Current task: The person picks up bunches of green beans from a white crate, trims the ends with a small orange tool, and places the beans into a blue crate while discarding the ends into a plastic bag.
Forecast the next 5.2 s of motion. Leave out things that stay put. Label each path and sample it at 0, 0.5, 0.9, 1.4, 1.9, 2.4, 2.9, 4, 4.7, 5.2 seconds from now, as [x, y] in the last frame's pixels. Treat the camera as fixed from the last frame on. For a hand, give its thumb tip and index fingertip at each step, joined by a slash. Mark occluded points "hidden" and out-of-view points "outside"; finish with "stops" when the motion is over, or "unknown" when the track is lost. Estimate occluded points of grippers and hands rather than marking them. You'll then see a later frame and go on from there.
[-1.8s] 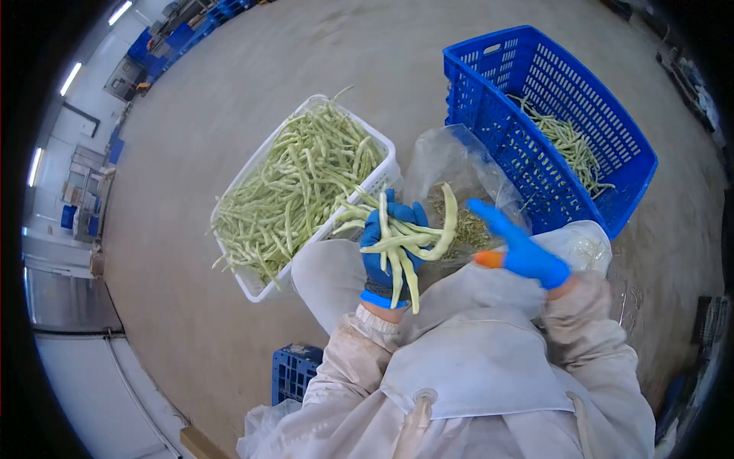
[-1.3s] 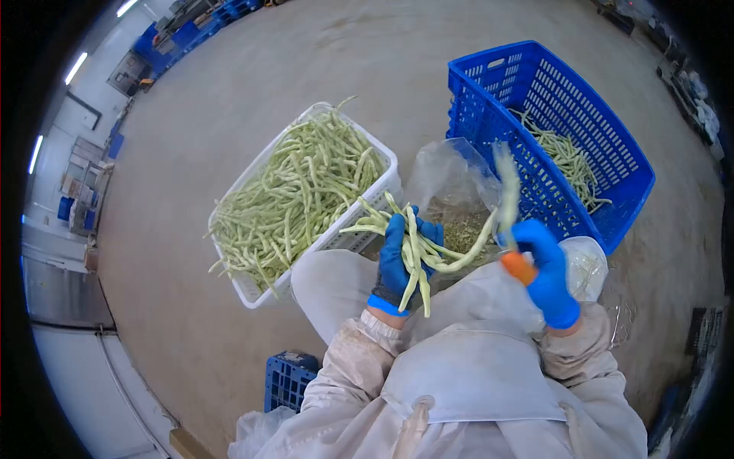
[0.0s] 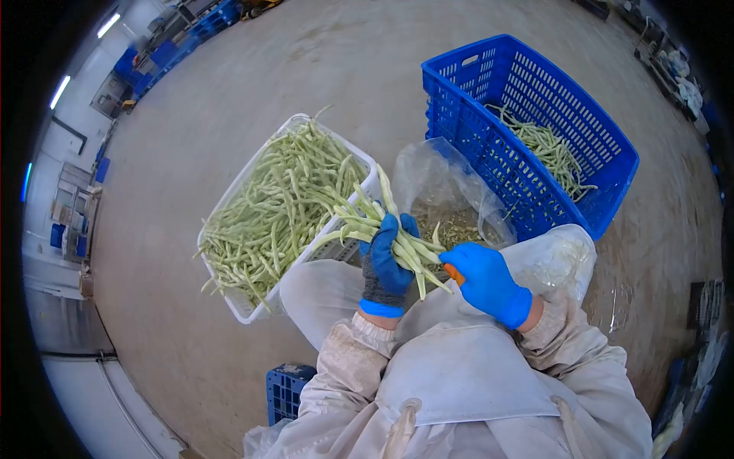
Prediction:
bunch of green beans: [390, 235] [420, 245] [418, 250] [428, 244] [351, 243] [391, 246] [417, 256] [382, 223] [391, 227] [403, 229]
small orange trimming tool: [453, 272] [475, 241] [497, 240] [471, 249] [587, 195] [468, 233] [463, 227] [442, 275] [443, 263] [486, 221]
left hand: [389, 223]/[381, 207] [430, 245]/[433, 221] [427, 253]/[435, 240] [448, 248]/[437, 220] [346, 233]/[346, 207] [398, 249]/[404, 217] [428, 269]/[438, 230] [390, 209]/[379, 190] [402, 215]/[400, 205] [419, 221]/[416, 204]
right hand: [451, 270]/[445, 258] [469, 247]/[464, 240] [482, 238]/[474, 230] [468, 241]/[462, 235] [569, 201]/[566, 185] [474, 222]/[456, 204] [468, 224]/[442, 207] [436, 268]/[433, 257] [438, 258]/[432, 247] [479, 212]/[476, 191]

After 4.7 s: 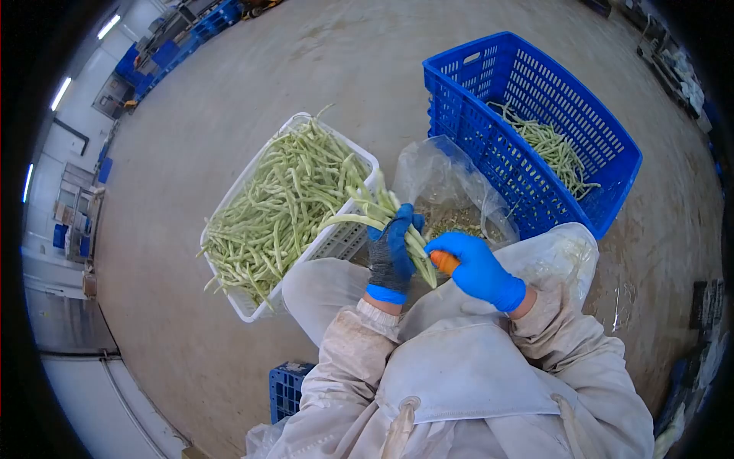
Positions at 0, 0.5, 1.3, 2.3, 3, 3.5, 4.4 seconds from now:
bunch of green beans: [392, 226] [404, 228] [414, 223] [404, 228] [387, 228] [388, 229] [428, 241]
small orange trimming tool: [444, 262] [487, 220] [458, 212] [490, 227] [473, 254] [483, 242] [515, 214]
left hand: [403, 214]/[401, 203] [420, 220]/[417, 202] [433, 223]/[410, 197] [410, 213]/[413, 198] [399, 209]/[393, 204] [399, 214]/[392, 205] [444, 244]/[446, 226]
right hand: [439, 257]/[432, 246] [480, 211]/[477, 190] [456, 207]/[448, 186] [483, 222]/[478, 211] [465, 247]/[457, 244] [474, 237]/[469, 233] [506, 213]/[504, 196]

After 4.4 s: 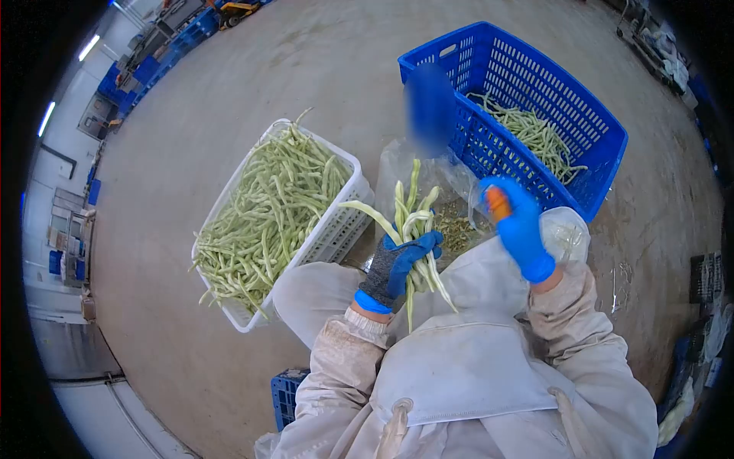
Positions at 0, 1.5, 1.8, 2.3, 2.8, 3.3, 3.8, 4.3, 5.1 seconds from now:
bunch of green beans: [412, 238] [378, 231] [386, 229] [391, 235] [391, 235] [391, 239] [396, 237] [391, 239] [404, 237]
small orange trimming tool: [498, 203] [545, 141] [440, 244] [440, 252] [448, 246] [460, 228] [453, 232] [525, 146] [460, 238]
left hand: [428, 239]/[429, 221] [372, 214]/[373, 192] [382, 211]/[384, 187] [394, 221]/[403, 206] [387, 230]/[392, 207] [392, 226]/[400, 207] [392, 224]/[397, 204] [392, 224]/[391, 208] [426, 236]/[429, 229]
right hand: [489, 203]/[485, 186] [534, 132]/[531, 116] [436, 243]/[426, 230] [434, 247]/[428, 243] [443, 242]/[430, 230] [451, 226]/[449, 223] [452, 222]/[444, 204] [515, 144]/[509, 119] [455, 236]/[451, 221]

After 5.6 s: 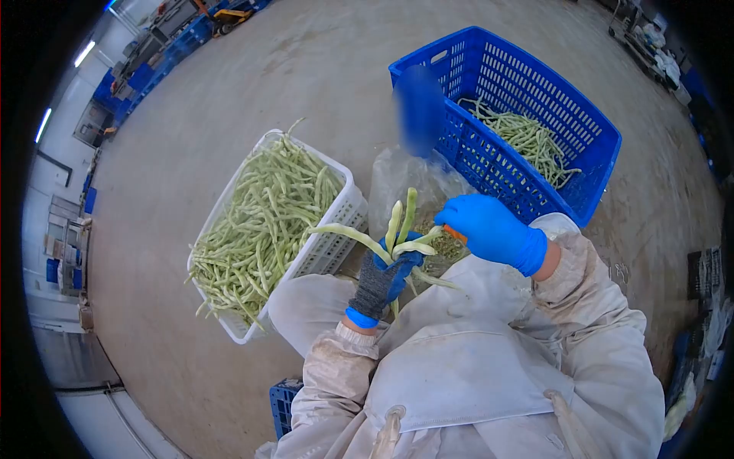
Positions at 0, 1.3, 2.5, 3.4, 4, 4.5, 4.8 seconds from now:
bunch of green beans: [396, 247] [327, 242] [325, 230] [393, 216] [394, 221] [416, 237] [406, 238]
small orange trimming tool: [454, 233] [449, 229] [418, 275] [442, 235] [456, 210] [455, 192] [528, 132]
left hand: [419, 255]/[419, 238] [325, 226]/[321, 214] [320, 213]/[324, 201] [405, 206]/[399, 195] [411, 211]/[411, 204] [425, 226]/[434, 207] [421, 238]/[422, 217]
right hand: [451, 228]/[442, 222] [444, 226]/[432, 203] [412, 274]/[403, 256] [436, 276]/[431, 272] [451, 203]/[447, 196] [455, 186]/[451, 177] [527, 133]/[527, 116]

